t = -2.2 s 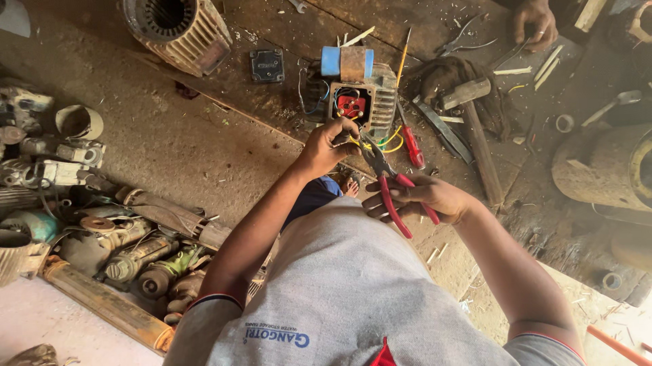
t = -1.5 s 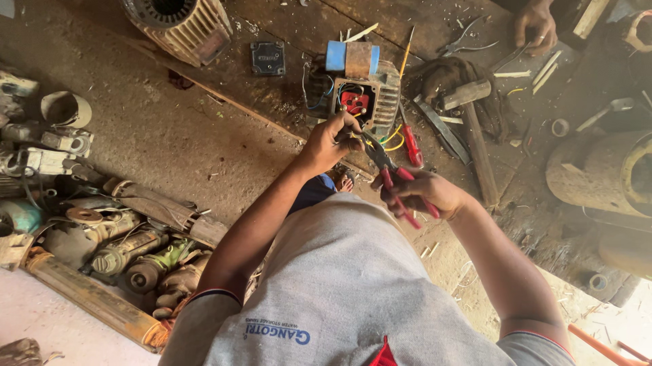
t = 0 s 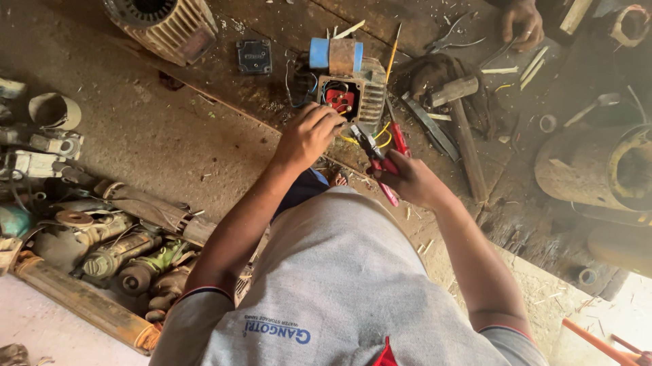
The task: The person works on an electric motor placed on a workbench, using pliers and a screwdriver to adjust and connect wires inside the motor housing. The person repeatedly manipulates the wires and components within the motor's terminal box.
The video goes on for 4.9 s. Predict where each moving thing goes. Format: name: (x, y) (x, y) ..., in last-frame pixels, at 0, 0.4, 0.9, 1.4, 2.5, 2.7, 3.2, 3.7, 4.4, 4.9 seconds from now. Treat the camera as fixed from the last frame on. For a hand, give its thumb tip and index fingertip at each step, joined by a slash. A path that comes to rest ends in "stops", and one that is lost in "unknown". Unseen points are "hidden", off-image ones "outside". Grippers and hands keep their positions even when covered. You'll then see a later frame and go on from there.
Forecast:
red-handled pliers: (377, 161) (379, 159) (380, 164) (379, 161) (425, 150) (431, 135) (424, 147) stops
yellow wire: (352, 139) (354, 137) (357, 141) (358, 141) (366, 143) (365, 144) (351, 141) (354, 141) stops
left hand: (340, 126)/(342, 117) (339, 126)/(346, 119) (346, 134)/(349, 123) (343, 130)/(348, 121) (358, 114)/(341, 112) (357, 121)/(344, 112) (324, 123)/(319, 120) (340, 101)/(330, 98) (326, 121)/(324, 111) (321, 123)/(326, 100)
right hand: (376, 172)/(384, 168) (376, 167)/(380, 169) (381, 173)/(376, 171) (377, 172)/(384, 169) (416, 165)/(424, 159) (423, 149)/(437, 140) (350, 111)/(348, 102) (364, 129)/(360, 120) (371, 125)/(385, 100) (373, 124)/(373, 120)

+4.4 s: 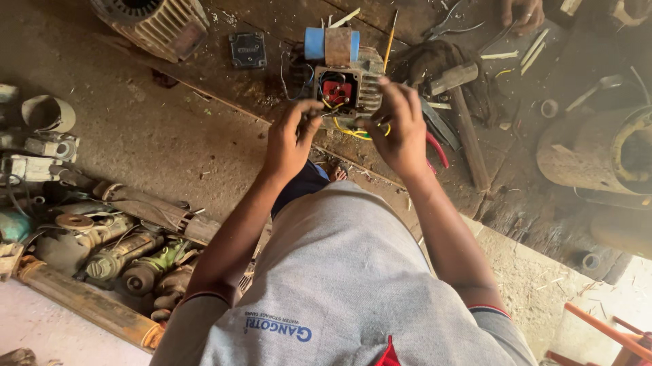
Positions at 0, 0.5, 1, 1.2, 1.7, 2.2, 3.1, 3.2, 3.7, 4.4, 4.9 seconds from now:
yellow wire: (356, 133) (354, 136) (338, 124) (353, 131) stops
left hand: (321, 116)/(319, 105) (316, 118)/(320, 94) (315, 92)/(339, 71) (319, 92)/(329, 69) (310, 126)/(305, 121) (309, 134)/(308, 124) (279, 157)/(276, 151) (276, 151)/(273, 145) (266, 147)/(259, 137) (218, 200)/(212, 187) (228, 76)/(205, 89)
right hand: (367, 118)/(381, 92) (369, 117)/(369, 113) (335, 118)/(339, 109) (342, 117)/(347, 101) (392, 76)/(394, 72) (378, 102)/(367, 93) (449, 179)/(449, 182) (458, 182)/(459, 187) (516, 227)/(499, 235) (513, 237)/(488, 222) (508, 218)/(485, 206)

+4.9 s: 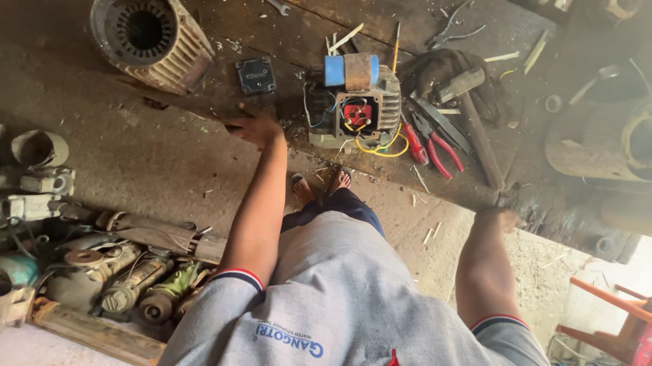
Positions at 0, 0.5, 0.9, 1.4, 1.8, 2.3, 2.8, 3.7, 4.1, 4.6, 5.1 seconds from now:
left hand: (242, 102)/(218, 116) (244, 102)/(215, 115) (233, 108)/(209, 117) (238, 108)/(208, 115) (243, 107)/(210, 110) (240, 109)/(220, 106) (286, 179)/(275, 175) (283, 172)/(270, 165) (282, 173)/(269, 164) (283, 172)/(273, 168) (283, 172)/(273, 169)
right hand: (534, 228)/(507, 215) (523, 220)/(498, 224) (528, 233)/(503, 224) (526, 226)/(503, 224) (534, 233)/(507, 219) (522, 213)/(501, 216) (504, 215)/(508, 225) (530, 227)/(505, 219) (512, 210)/(501, 225) (490, 214)/(504, 228) (480, 222)/(504, 223)

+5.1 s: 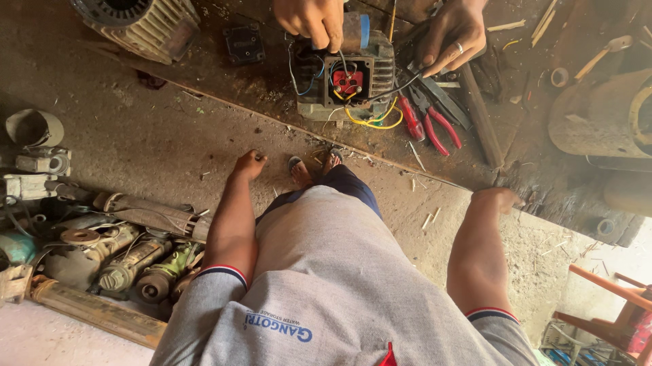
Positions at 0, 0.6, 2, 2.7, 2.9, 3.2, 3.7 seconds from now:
right hand: (477, 198)/(501, 198) (528, 198)/(500, 192) (521, 190)/(498, 198) (529, 199)/(502, 193) (523, 188)/(498, 194) (488, 185)/(503, 202) (523, 190)/(500, 198)

